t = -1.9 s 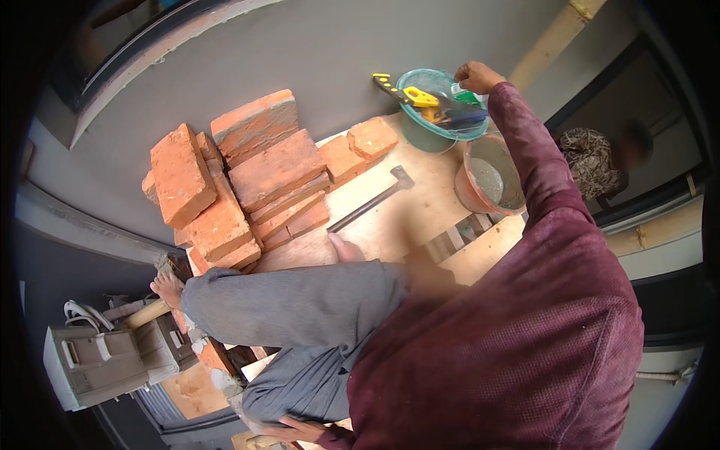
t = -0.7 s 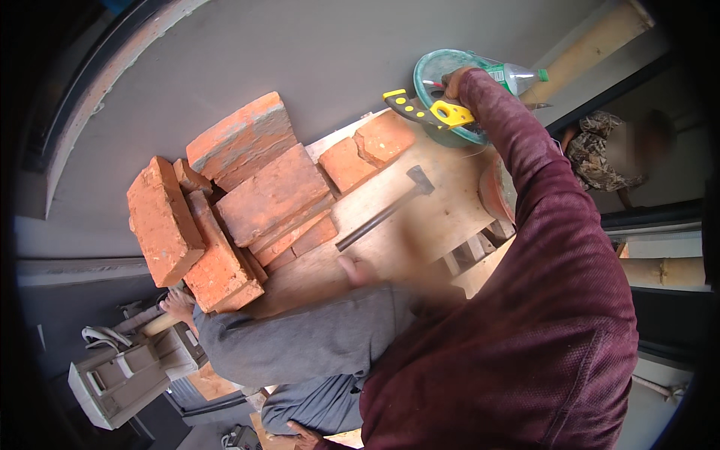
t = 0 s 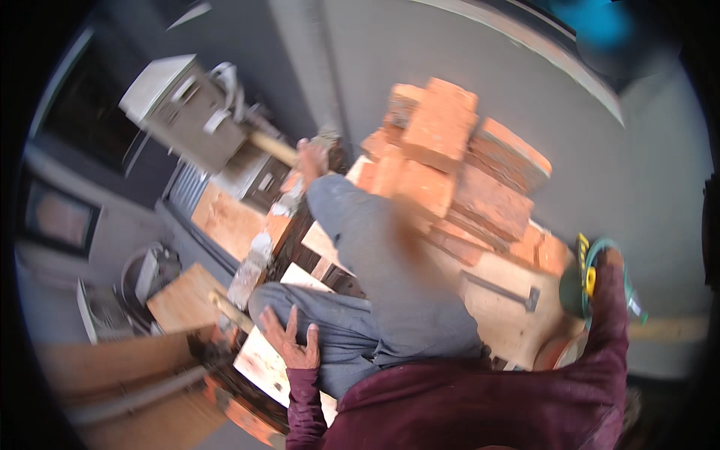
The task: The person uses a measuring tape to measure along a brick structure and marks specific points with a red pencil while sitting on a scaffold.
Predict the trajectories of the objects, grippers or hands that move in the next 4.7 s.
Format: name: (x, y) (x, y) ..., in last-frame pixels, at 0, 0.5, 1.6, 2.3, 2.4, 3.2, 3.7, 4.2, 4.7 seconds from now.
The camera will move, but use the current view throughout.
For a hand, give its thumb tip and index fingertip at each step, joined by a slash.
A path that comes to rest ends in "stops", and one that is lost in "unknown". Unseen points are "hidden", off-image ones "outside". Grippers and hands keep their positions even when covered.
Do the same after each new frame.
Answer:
yellow tape measure: hidden (628, 247) (323, 313) (308, 342) (307, 345) outside (126, 377) (142, 378) (149, 379)
red pencil with white cap: hidden hidden (318, 208) (310, 317) (304, 325) (228, 265) (268, 256) (280, 267) (281, 269)
left hand: (310, 327)/(287, 307) (288, 312)/(304, 290) (325, 326)/(339, 291) (308, 355)/(295, 317) (313, 356)/(296, 324) outside (127, 369)/(126, 373) (145, 374)/(145, 376) (149, 375)/(149, 375)
right hand: (597, 247)/(600, 245) (628, 244)/(635, 243) (321, 157)/(303, 167) (304, 334)/(314, 323) (301, 346)/(311, 331) (198, 272)/(210, 270) (240, 242)/(245, 248) (253, 258)/(255, 263) (252, 260)/(259, 264)

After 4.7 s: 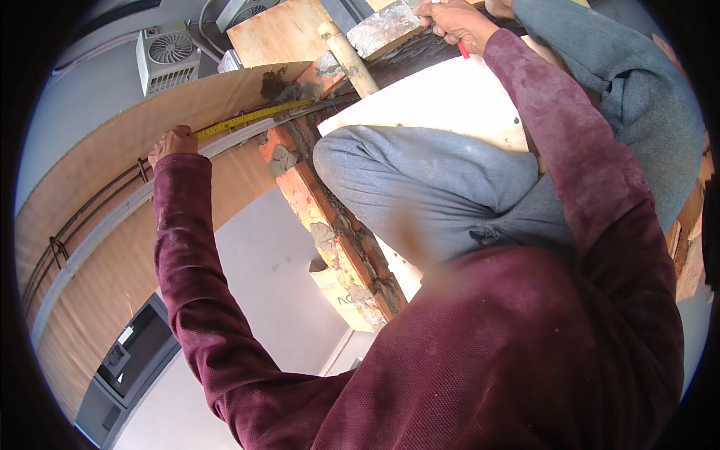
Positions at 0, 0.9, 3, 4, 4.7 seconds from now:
yellow tape measure: (183, 139) (145, 165) hidden (442, 257) (313, 153)
red pencil with white cap: (460, 45) (385, 39) (492, 248) (439, 176) (285, 68)
left hand: (185, 135)/(185, 133) (143, 156)/(149, 159) (476, 252)/(475, 252) (424, 211)/(447, 217) (289, 140)/(291, 134)
right hand: (422, 10)/(429, 20) (368, 24)/(356, 37) (519, 254)/(512, 252) (438, 172)/(436, 159) (283, 88)/(290, 83)

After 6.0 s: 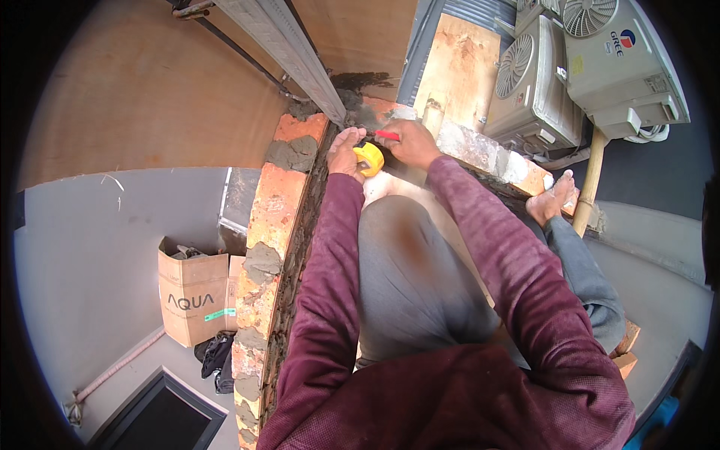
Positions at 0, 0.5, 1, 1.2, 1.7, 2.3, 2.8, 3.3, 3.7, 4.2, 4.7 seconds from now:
yellow tape measure: (368, 159) (365, 168) (354, 175) (352, 177) (363, 181) (366, 167) (337, 154) (294, 163) (251, 260) (218, 240) (232, 311)
red pencil with white cap: (387, 135) (365, 146) (382, 146) (372, 129) (347, 144) (379, 114) (365, 93) (419, 69) (464, 150) (467, 220) (514, 315)
left hand: (352, 131)/(354, 130) (357, 125)/(363, 121) (351, 143)/(354, 139) (349, 146)/(352, 140) (360, 147)/(363, 137) (362, 132)/(359, 127) (328, 116)/(327, 112) (278, 125)/(283, 129) (238, 222)/(242, 236) (218, 205)/(214, 210) (214, 267)/(224, 260)
right hand: (382, 140)/(383, 133) (366, 157)/(367, 152) (371, 153)/(368, 148) (363, 136)/(366, 134) (349, 149)/(349, 144) (363, 131)/(363, 131) (364, 99)/(358, 95) (411, 73)/(419, 65) (445, 156)/(442, 153) (458, 235)/(456, 234) (520, 293)/(497, 287)

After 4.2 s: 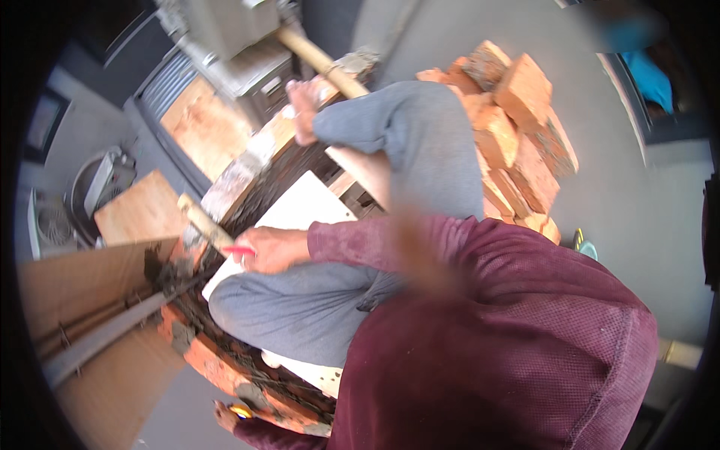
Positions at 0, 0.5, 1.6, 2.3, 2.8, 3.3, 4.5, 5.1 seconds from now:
yellow tape measure: (241, 412) (252, 438) (329, 304) (328, 298) (362, 309) (397, 289) hidden (354, 238)
red pencil with white cap: (240, 251) (328, 244) (330, 271) (371, 293) (574, 134) (395, 260) (310, 218) (343, 213)
metal hammer: hidden hidden hidden hidden (558, 234) (518, 246) (220, 313) (206, 319)
left hand: (213, 399)/(219, 402) (214, 430)/(216, 422) (294, 317)/(291, 300) (293, 290)/(313, 271) (357, 283)/(365, 265) (410, 269)/(399, 273) (293, 241)/(300, 240) (344, 217)/(353, 219)
right hand: (246, 265)/(251, 263) (299, 236)/(292, 254) (321, 300)/(308, 286) (369, 307)/(355, 278) (574, 150)/(536, 141) (507, 229)/(496, 229) (212, 301)/(216, 287) (195, 313)/(203, 310)

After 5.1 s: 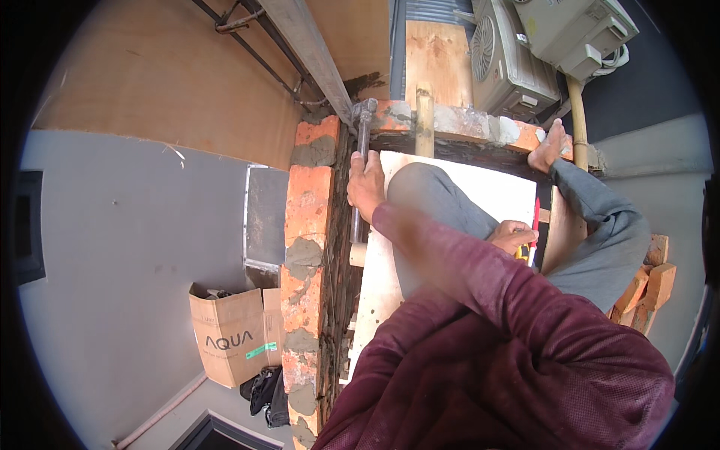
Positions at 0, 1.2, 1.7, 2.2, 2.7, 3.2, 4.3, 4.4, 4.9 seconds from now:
yellow tape measure: (521, 252) (517, 261) (517, 272) (520, 287) (506, 275) (504, 254) (489, 293) (465, 277) (431, 211)
red pencil with white cap: (534, 231) (533, 240) (535, 258) (524, 291) (523, 264) (520, 235) (533, 240) (543, 197) (453, 170)
metal hammer: (362, 169) (359, 164) (419, 120) (386, 153) (567, 176) (575, 393) hidden hidden hidden
left hand: (535, 233)/(532, 241) (535, 245)/(533, 253) (536, 261)/(532, 264) (520, 281)/(524, 272) (531, 251)/(529, 252) (521, 233)/(522, 233) (502, 255)/(502, 254) (455, 234)/(476, 243) (418, 186)/(415, 176)
right hand: (356, 154)/(358, 160) (354, 151)/(354, 162) (413, 124)/(417, 131) (371, 152)/(372, 156) (560, 167)/(548, 171) (586, 385)/(587, 392) (536, 224)/(511, 224) (533, 195)/(512, 200) (454, 215)/(430, 188)

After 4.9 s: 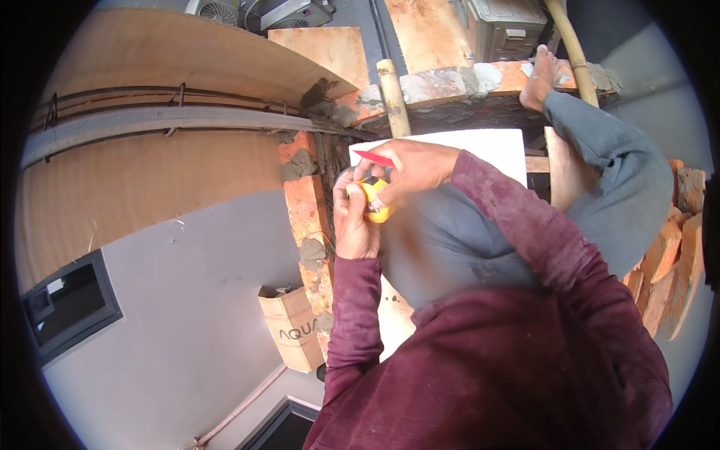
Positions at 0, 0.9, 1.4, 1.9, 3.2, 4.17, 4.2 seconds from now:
yellow tape measure: (375, 200) (354, 154) (259, 145) (286, 121) stops
red pencil with white cap: (377, 160) (392, 136) (391, 95) (439, 84) (400, 95) (343, 127) (342, 127)
left hand: (348, 185)/(356, 171) (369, 158)/(357, 151) (275, 152)/(270, 126) (290, 125)/(290, 113) stops
right hand: (381, 205)/(364, 181) (366, 139)/(372, 143) (369, 87)/(369, 92) (431, 70)/(423, 63) (386, 84)/(373, 95) (323, 123)/(320, 125) (323, 123)/(320, 126)

